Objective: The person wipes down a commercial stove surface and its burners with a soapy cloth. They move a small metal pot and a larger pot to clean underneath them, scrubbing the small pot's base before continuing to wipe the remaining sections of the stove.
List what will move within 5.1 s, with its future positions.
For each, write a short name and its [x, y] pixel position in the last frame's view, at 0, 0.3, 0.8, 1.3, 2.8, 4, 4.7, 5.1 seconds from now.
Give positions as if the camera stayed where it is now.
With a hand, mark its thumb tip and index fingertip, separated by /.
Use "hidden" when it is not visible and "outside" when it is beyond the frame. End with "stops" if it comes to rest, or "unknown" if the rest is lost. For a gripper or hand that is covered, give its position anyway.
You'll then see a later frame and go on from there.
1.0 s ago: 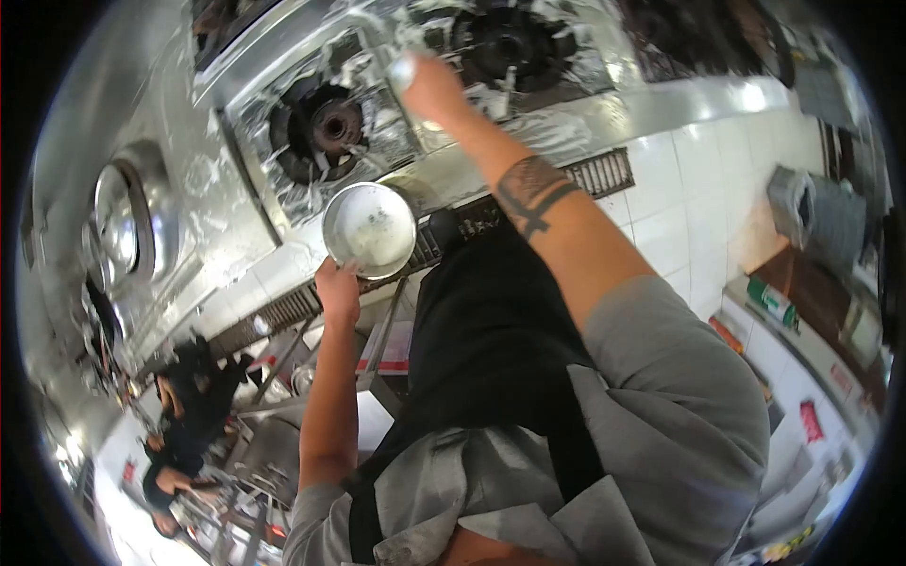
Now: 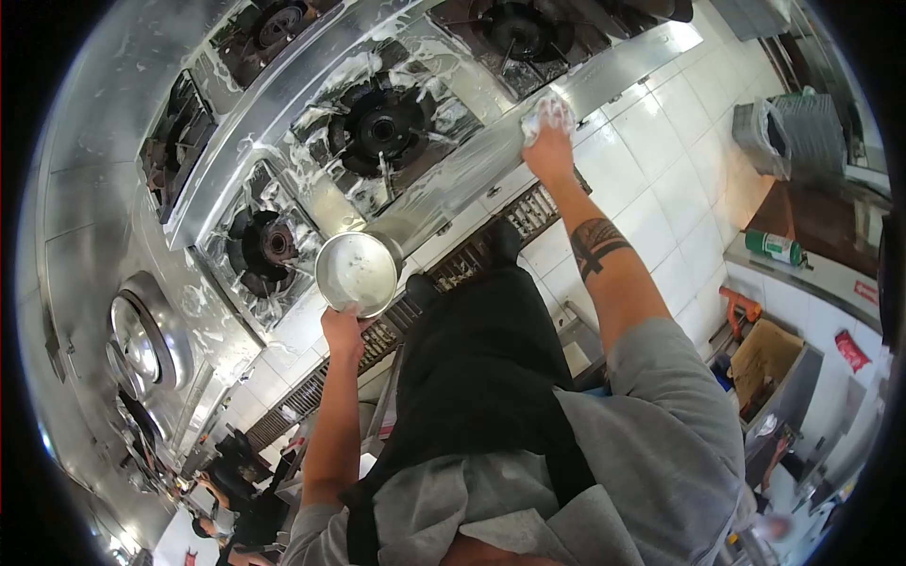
small metal pot: [358, 273] [371, 263] [418, 208] [460, 180] [468, 178] stops
soapy white cloth: [546, 117] [547, 120] [423, 221] [457, 173] [531, 72] [521, 74] [521, 74] [534, 86]
left hand: [356, 302]/[353, 292] [373, 290]/[365, 287] [419, 245]/[422, 238] [461, 207]/[460, 207] [358, 267]/[379, 283] [356, 276]/[373, 299] [350, 285]/[359, 305] [350, 279]/[357, 300]
right hand: [528, 137]/[541, 105] [543, 139]/[532, 118] [442, 232]/[426, 221] [479, 177]/[461, 168] [536, 81]/[518, 72] [534, 104]/[515, 80] [536, 102]/[517, 82] [546, 100]/[527, 85]

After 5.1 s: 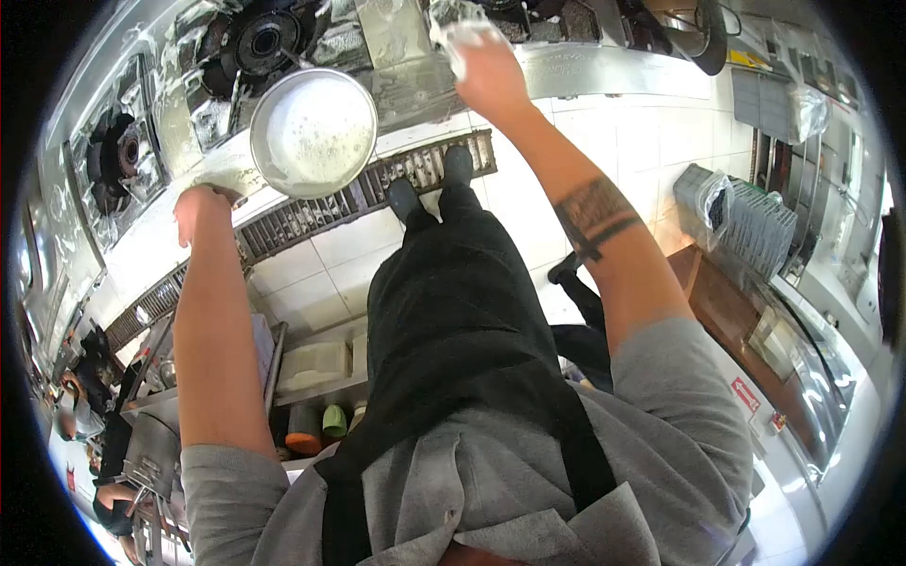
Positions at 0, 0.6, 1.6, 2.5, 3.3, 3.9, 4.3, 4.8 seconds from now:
soapy white cloth: [466, 41] [510, 43] [512, 63] [553, 32] [542, 38] [541, 32] [585, 51] [580, 25]
left hand: [190, 205]/[194, 229] [218, 202]/[201, 208] [206, 211]/[190, 217] [494, 157]/[465, 111] [486, 66]/[456, 12] [480, 49]/[461, 6] [473, 48]/[459, 7] [472, 48]/[458, 10]
right hand: [472, 64]/[457, 36] [499, 68]/[493, 23] [509, 80]/[499, 43] [546, 55]/[541, 24] [549, 59]/[544, 22] [553, 52]/[541, 15] [591, 68]/[581, 39] [585, 32]/[584, 11]

